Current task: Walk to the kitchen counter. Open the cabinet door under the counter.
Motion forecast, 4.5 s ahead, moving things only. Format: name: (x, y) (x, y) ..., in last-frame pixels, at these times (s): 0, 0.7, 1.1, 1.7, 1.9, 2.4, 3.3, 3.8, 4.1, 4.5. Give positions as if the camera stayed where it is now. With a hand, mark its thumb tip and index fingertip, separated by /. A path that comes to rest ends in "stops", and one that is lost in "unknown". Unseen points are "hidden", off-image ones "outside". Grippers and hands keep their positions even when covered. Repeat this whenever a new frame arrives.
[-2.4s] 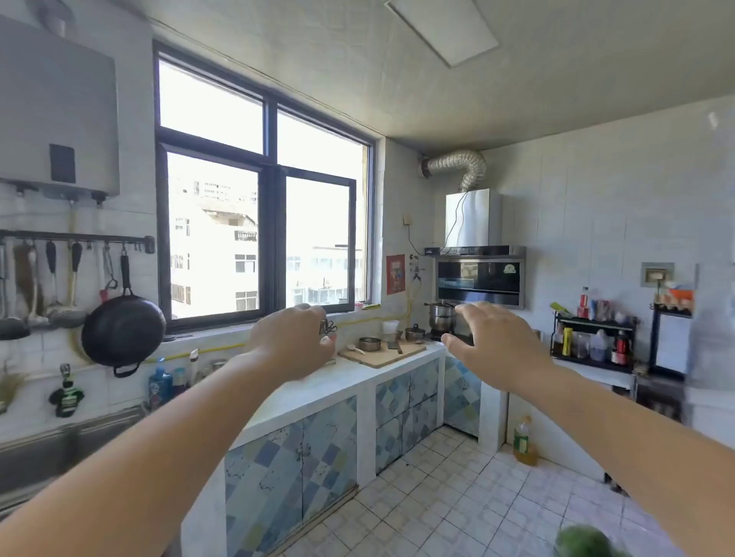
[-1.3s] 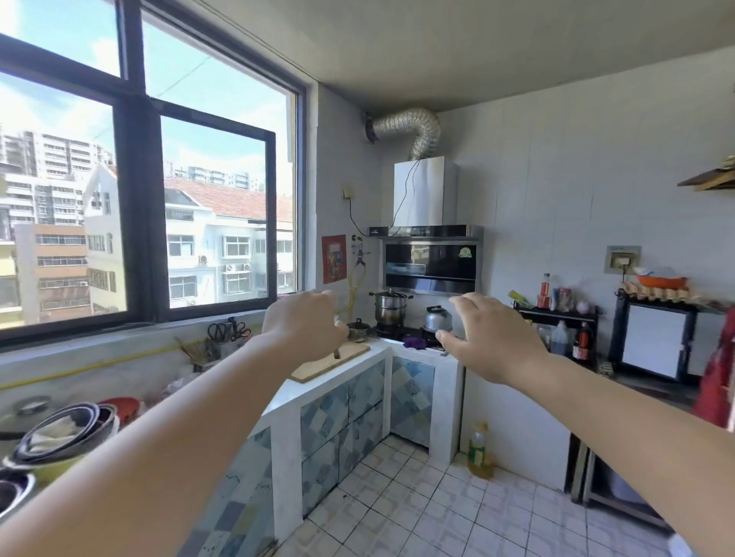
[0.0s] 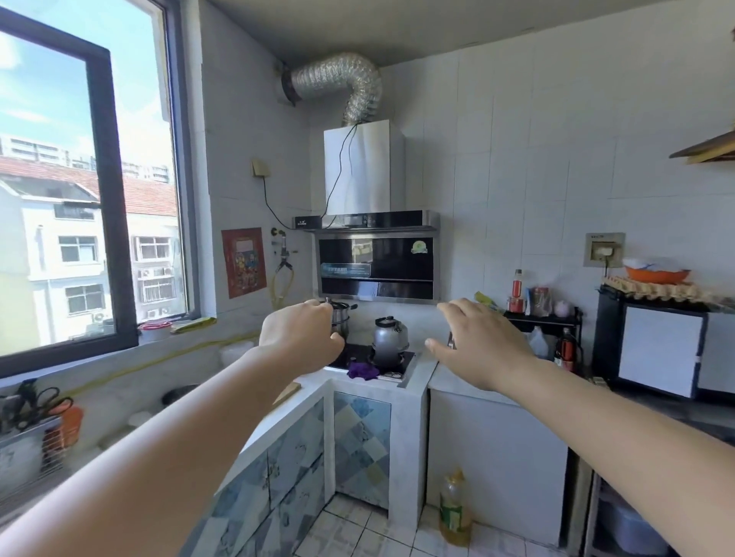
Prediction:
blue patterned cabinet door (left-hinged): (240, 496) (240, 496) (240, 496) (240, 496) (240, 496) (240, 496) (240, 496) (240, 496) (240, 496) (230, 508)
left hand: (334, 327)/(322, 323) (404, 298)/(397, 299) (384, 285)/(376, 281) (325, 291)/(315, 287) (314, 294)/(302, 289) (317, 318)/(303, 317) (285, 430)/(276, 437) (276, 457)/(262, 466) (276, 463)/(262, 472) (272, 471)/(261, 477)
right hand: (428, 333)/(439, 311) (460, 295)/(463, 281) (428, 283)/(432, 274) (359, 281)/(359, 273) (346, 285)/(342, 275) (344, 307)/(334, 297) (313, 406)/(307, 404) (292, 441)/(292, 441) (288, 453)/(285, 455) (279, 461)/(277, 465)

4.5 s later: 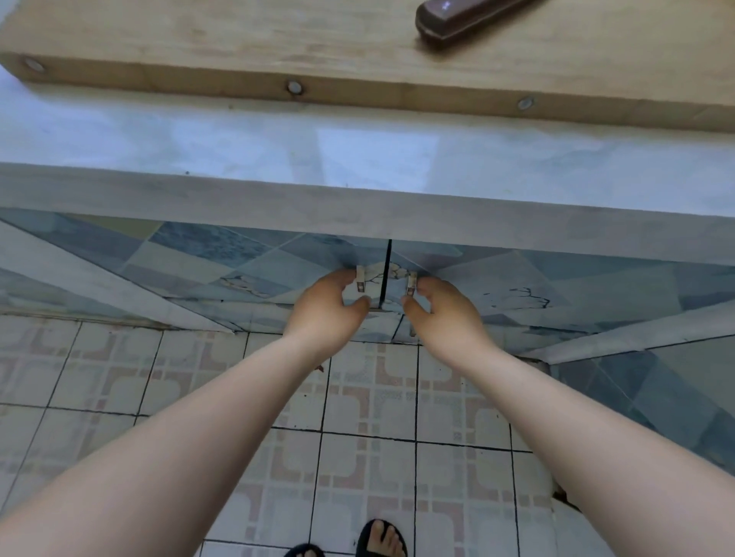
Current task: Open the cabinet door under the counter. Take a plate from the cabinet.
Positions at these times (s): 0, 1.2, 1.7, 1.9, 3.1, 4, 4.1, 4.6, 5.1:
blue patterned cabinet door (left-hinged): (230, 262) (194, 334) (134, 369) (127, 365) (77, 314) stops
blue patterned cabinet door (right-hinged): (540, 287) (572, 340) (616, 379) stops
left hand: (367, 292)/(354, 268) (287, 471)/(287, 435) outside outside outside (278, 316)/(250, 299) (280, 299)/(252, 286) (275, 265)/(240, 250) (275, 248)/(259, 232)
right hand: (406, 290)/(411, 285) (452, 476)/(447, 459) outside outside outside (342, 329)/(366, 296) (344, 313)/(366, 284) (335, 264)/(356, 247) (332, 248)/(340, 226)

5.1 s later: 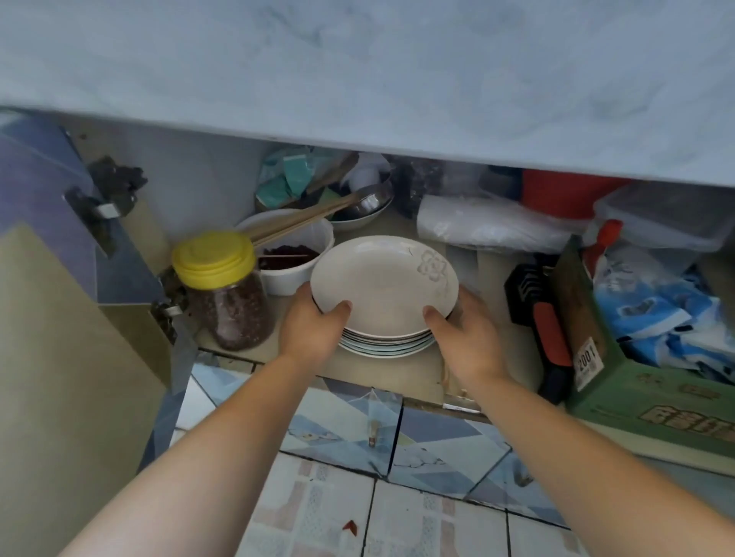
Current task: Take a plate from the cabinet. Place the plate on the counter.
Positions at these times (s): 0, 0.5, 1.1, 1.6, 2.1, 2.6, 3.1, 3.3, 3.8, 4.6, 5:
white plate with flower print: (385, 285) (385, 281) (388, 292) (401, 327) hidden hidden hidden hidden hidden outside outside
left hand: (347, 299)/(328, 280) (336, 304)/(326, 261) (327, 320)/(323, 273) (292, 381)/(292, 296) unknown
right hand: (428, 306)/(438, 283) (435, 311)/(440, 276) (453, 330)/(463, 285) (522, 397)/(527, 314) unknown

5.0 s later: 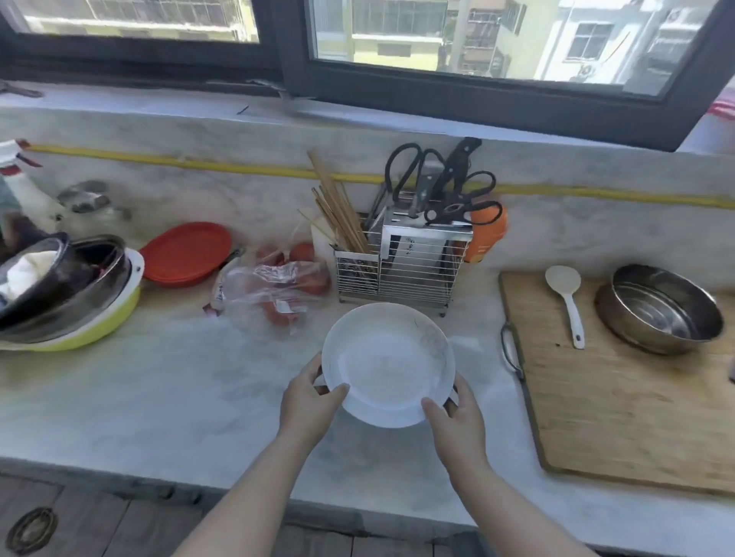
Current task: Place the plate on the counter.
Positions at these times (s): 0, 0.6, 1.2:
white plate with flower print: (388, 364) (371, 368) (369, 376)
left hand: (346, 388)/(336, 348) (334, 389)/(328, 355) (332, 401)/(327, 360)
right hand: (425, 401)/(437, 363) (401, 400)/(413, 368) (397, 410)/(412, 376)

